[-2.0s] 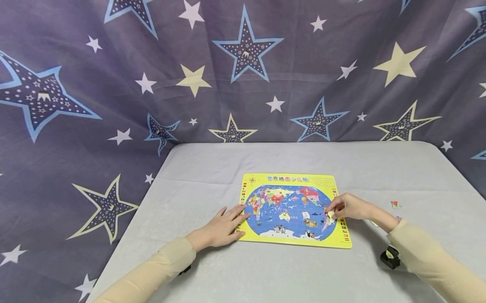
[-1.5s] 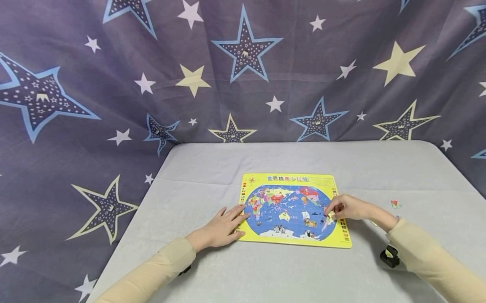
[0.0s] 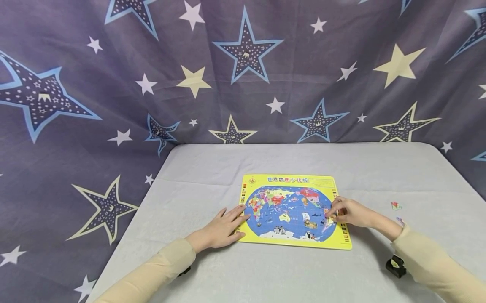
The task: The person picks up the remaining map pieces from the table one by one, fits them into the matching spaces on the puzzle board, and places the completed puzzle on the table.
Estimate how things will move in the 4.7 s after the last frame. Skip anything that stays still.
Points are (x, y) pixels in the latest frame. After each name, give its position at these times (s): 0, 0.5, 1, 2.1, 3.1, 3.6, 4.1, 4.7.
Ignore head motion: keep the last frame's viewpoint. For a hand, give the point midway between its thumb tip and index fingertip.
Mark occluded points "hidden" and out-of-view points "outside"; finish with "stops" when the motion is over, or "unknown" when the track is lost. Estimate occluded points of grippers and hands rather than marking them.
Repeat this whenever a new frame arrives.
right hand: (324, 218) (322, 215) (321, 217) (325, 218) (352, 217) (362, 219) (365, 222) (366, 223)

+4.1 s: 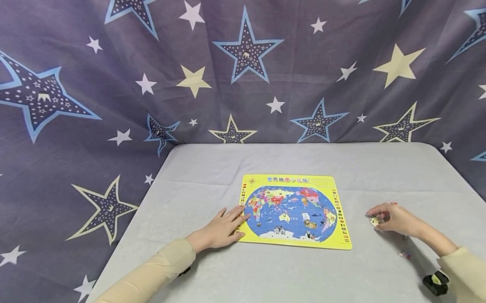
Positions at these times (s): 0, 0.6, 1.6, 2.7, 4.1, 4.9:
yellow Australia map piece: (374, 221) (374, 222) (375, 222) (372, 219) (321, 211) (300, 212)
right hand: (364, 222) (366, 223) (366, 224) (367, 215) (319, 208) (297, 209)

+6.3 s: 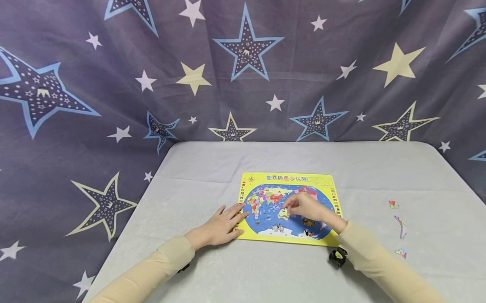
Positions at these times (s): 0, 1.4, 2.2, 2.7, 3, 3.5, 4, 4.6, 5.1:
right hand: (279, 210) (276, 211) (277, 214) (278, 214) (282, 213) (299, 207) (319, 202) (341, 202) (355, 202)

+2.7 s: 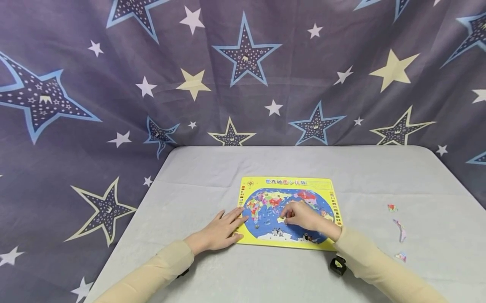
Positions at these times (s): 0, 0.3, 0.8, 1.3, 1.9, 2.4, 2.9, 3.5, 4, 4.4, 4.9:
right hand: (277, 219) (281, 217) (298, 211) (318, 206) (340, 206) (354, 206) (369, 203) (380, 205) (382, 207) stops

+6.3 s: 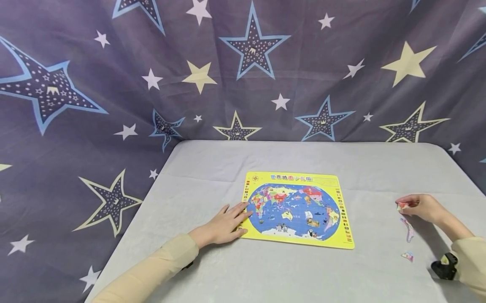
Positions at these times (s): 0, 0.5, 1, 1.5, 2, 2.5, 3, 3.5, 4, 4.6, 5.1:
red and green map piece: (402, 206) (403, 206) (395, 203) (378, 199) (358, 196) (341, 193) (324, 193) (309, 196) (296, 198) (281, 200) (273, 200)
right hand: (391, 207) (392, 206) (384, 202) (369, 199) (351, 195) (334, 194) (317, 193) (302, 195) (290, 196) (276, 199) (267, 200)

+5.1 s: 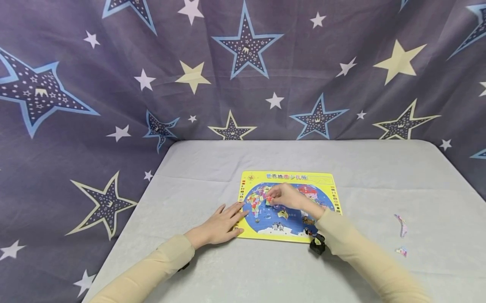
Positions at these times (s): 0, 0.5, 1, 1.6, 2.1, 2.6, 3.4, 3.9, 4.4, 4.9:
red and green map piece: (269, 199) (263, 201) (257, 204) stops
right hand: (263, 199) (256, 201) (251, 203) (249, 204) stops

